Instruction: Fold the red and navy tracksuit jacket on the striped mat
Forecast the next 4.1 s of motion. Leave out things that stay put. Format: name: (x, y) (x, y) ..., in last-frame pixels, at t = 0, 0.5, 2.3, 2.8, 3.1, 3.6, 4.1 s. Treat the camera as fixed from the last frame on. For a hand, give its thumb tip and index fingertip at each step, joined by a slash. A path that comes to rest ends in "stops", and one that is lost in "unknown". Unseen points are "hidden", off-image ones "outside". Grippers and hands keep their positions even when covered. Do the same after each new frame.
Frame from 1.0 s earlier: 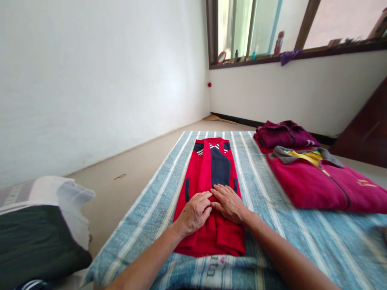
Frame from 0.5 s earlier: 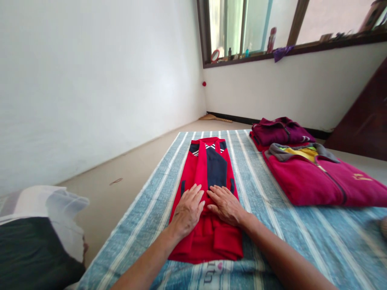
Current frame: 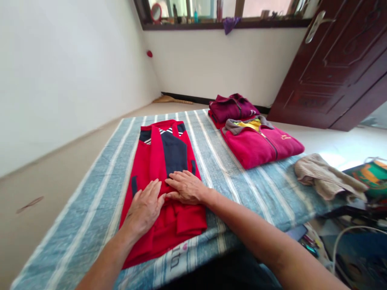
red and navy tracksuit jacket: (163, 184) (163, 184) (162, 180) (162, 173) (162, 168) stops
left hand: (162, 196)/(163, 184) (162, 195)/(161, 183) (166, 129)/(165, 126) unknown
right hand: (165, 198)/(165, 184) (165, 197)/(167, 185) (164, 202)/(156, 190) (174, 195)/(161, 191) unknown

